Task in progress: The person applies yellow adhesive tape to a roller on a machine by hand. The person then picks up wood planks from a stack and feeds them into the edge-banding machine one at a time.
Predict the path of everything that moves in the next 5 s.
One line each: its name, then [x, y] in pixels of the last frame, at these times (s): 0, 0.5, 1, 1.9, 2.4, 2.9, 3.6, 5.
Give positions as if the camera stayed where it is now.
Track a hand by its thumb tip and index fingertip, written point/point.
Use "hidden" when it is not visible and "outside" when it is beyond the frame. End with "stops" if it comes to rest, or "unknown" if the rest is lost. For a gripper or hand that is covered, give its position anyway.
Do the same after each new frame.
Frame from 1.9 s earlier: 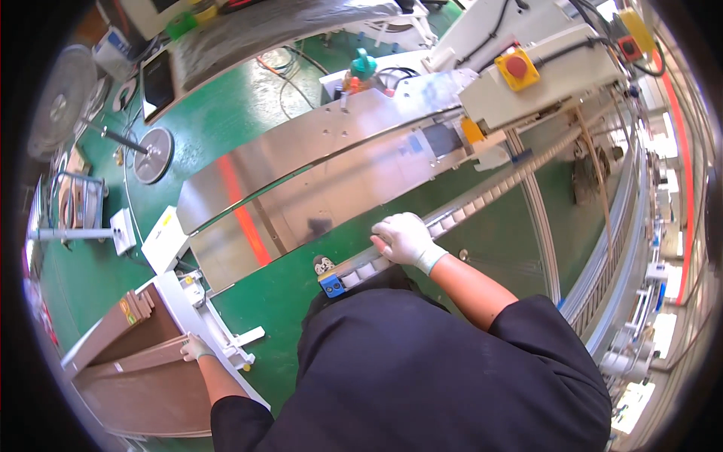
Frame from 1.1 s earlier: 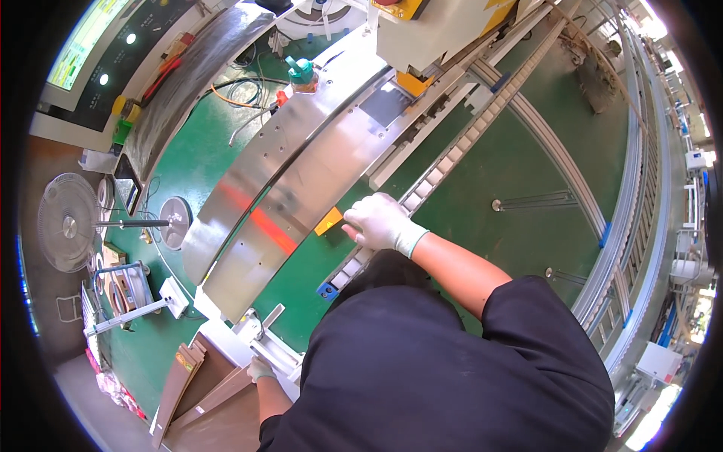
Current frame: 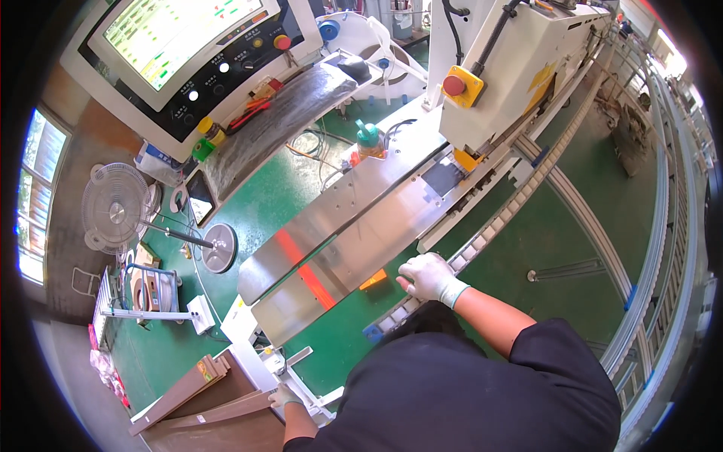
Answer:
narrow brown wood plank: [220, 412] [227, 414] [249, 409] [515, 396] [489, 323] [500, 284] [477, 236] [532, 193]
left hand: [283, 387]/[278, 390] [287, 386]/[287, 394] [314, 389]/[319, 377] [304, 420]/[310, 396] [477, 320]/[485, 316] [497, 297]/[487, 312] [446, 215]/[455, 229] [495, 165]/[502, 176]
right hand: [400, 281]/[409, 276] [398, 280]/[405, 276] [342, 369]/[326, 353] [622, 276]/[616, 265] [631, 379]/[633, 379] [542, 332]/[543, 322] [535, 298]/[543, 313] [571, 248]/[574, 263]

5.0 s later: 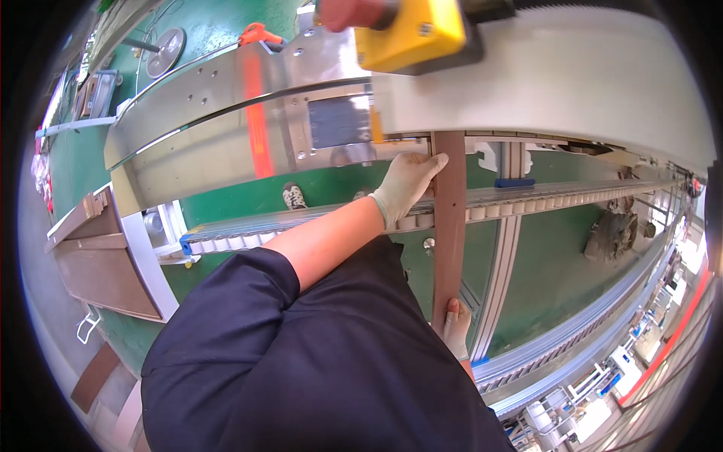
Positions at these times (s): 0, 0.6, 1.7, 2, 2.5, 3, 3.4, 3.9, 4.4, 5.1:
narrow brown wood plank: [448, 232] [577, 422] stops
narrow brown wood plank: [94, 242] [94, 242] [94, 242] [83, 251] [87, 263] [110, 290] [161, 338] [241, 349] [321, 311] [268, 271]
left hand: [443, 155]/[442, 172] [426, 223]/[423, 200] [135, 256]/[141, 247] [134, 234]/[142, 240] [168, 248]/[173, 247] [230, 274]/[233, 263] [146, 282]/[153, 270] [271, 331]/[284, 321] [339, 346]/[337, 346] [286, 185]/[292, 196]
right hand: [451, 299]/[445, 308] [531, 277]/[578, 222] unknown

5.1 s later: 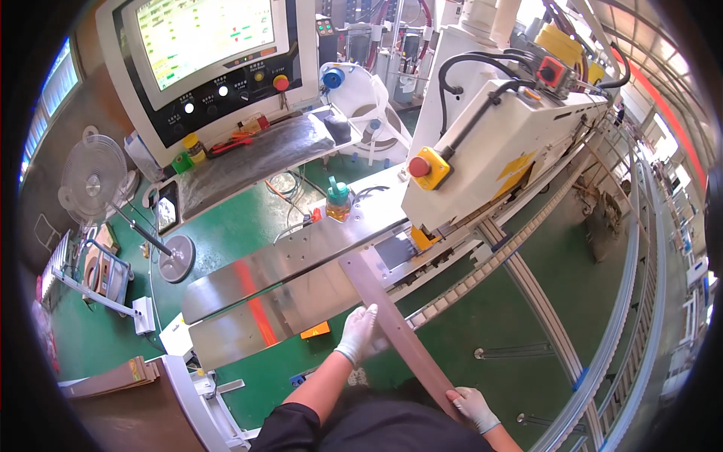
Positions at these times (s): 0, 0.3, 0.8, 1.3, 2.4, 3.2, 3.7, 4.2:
narrow brown wood plank: [401, 336] [400, 312] [425, 292] [463, 285] [548, 237] hidden hidden hidden
wide brown wood plank: [104, 380] [104, 380] [104, 380] [104, 380] [104, 380] [104, 380] [104, 380] [93, 391]
left hand: [375, 304]/[379, 313] [381, 296]/[386, 310] [405, 290]/[405, 306] [437, 270]/[436, 277] [434, 303]/[419, 301] [282, 439]/[291, 435] [223, 437]/[229, 431] [156, 382]/[163, 377]
right hand: [448, 393]/[451, 395] [454, 386]/[459, 395] [477, 373]/[483, 386] [501, 355]/[505, 365] [458, 307]/[455, 292] [273, 405]/[266, 400] [144, 358]/[143, 356] [139, 372]/[149, 372]

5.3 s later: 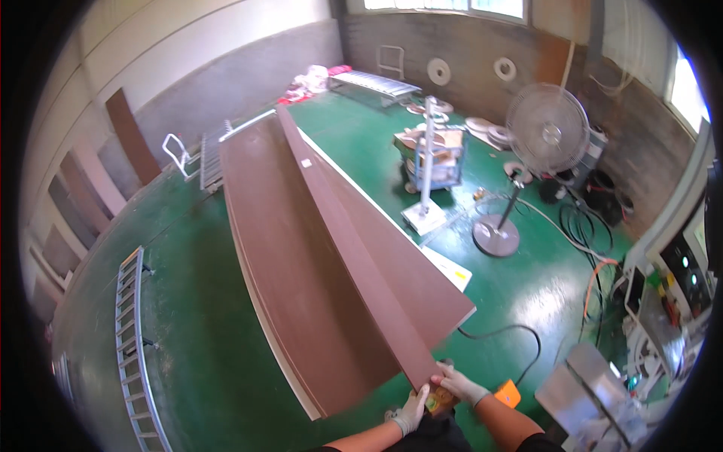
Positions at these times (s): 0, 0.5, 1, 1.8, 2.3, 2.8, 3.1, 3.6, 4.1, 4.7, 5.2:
wide brown wood plank: [350, 254] [352, 287] [383, 438] outside hidden hidden hidden hidden hidden outside outside
left hand: [425, 384]/[424, 381] [361, 389]/[372, 395] [368, 392]/[391, 390] outside unknown
right hand: [429, 377]/[433, 359] [419, 417]/[435, 388] outside unknown

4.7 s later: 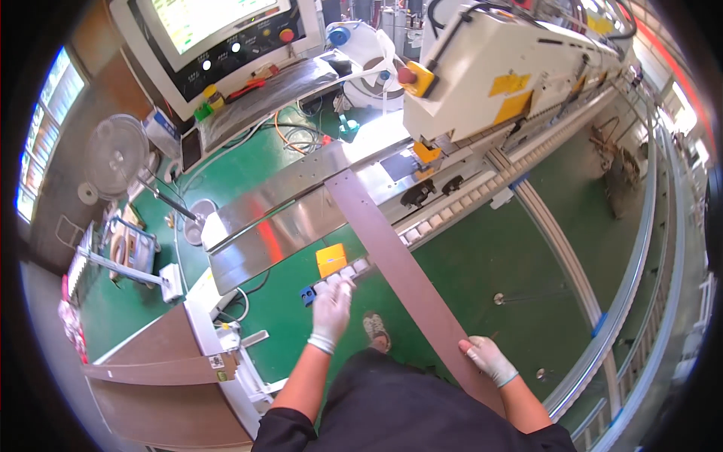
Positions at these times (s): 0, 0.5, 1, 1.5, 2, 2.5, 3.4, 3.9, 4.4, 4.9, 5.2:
wide brown wood plank: [424, 303] [419, 272] [428, 273] [417, 232] [434, 229] [438, 221] [498, 191] [560, 195] [594, 173] stops
left hand: [352, 289]/[356, 287] [359, 206]/[353, 206] [412, 245]/[414, 239] [383, 223]/[391, 234] [401, 221]/[403, 234] [406, 203]/[413, 220] [453, 171]/[458, 185] [482, 158]/[486, 169] [414, 240]/[405, 228] [226, 356]/[203, 338] [224, 386]/[209, 360]
right hand: [461, 343]/[469, 351] [471, 336]/[480, 347] [477, 332]/[486, 343] [486, 330]/[492, 342] [500, 324]/[505, 337] [506, 320]/[510, 335] [543, 280]/[544, 291] [560, 227]/[564, 231] [449, 263]/[440, 249] [447, 282]/[445, 275] [390, 326]/[383, 315]

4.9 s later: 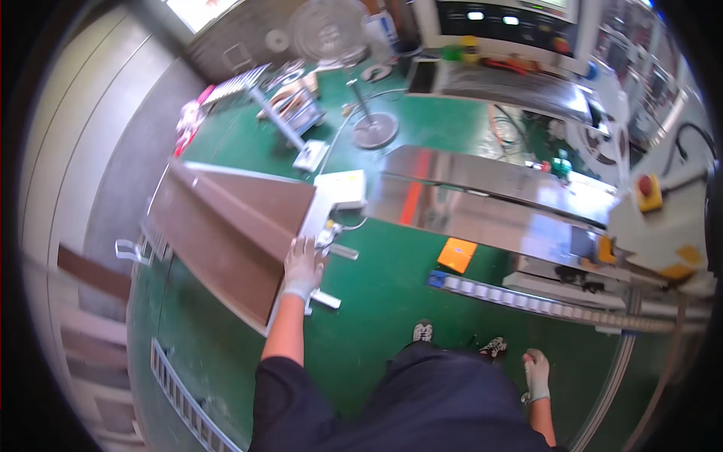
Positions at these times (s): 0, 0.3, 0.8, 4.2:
wide brown wood plank: [235, 211] [235, 227] [241, 233] [432, 450]
left hand: [320, 266]/[313, 238] [292, 280]/[299, 253] [317, 292]/[322, 271] [462, 353]/[469, 349]
right hand: [523, 357]/[527, 350] [462, 354]/[465, 341] [381, 332]/[379, 327] outside

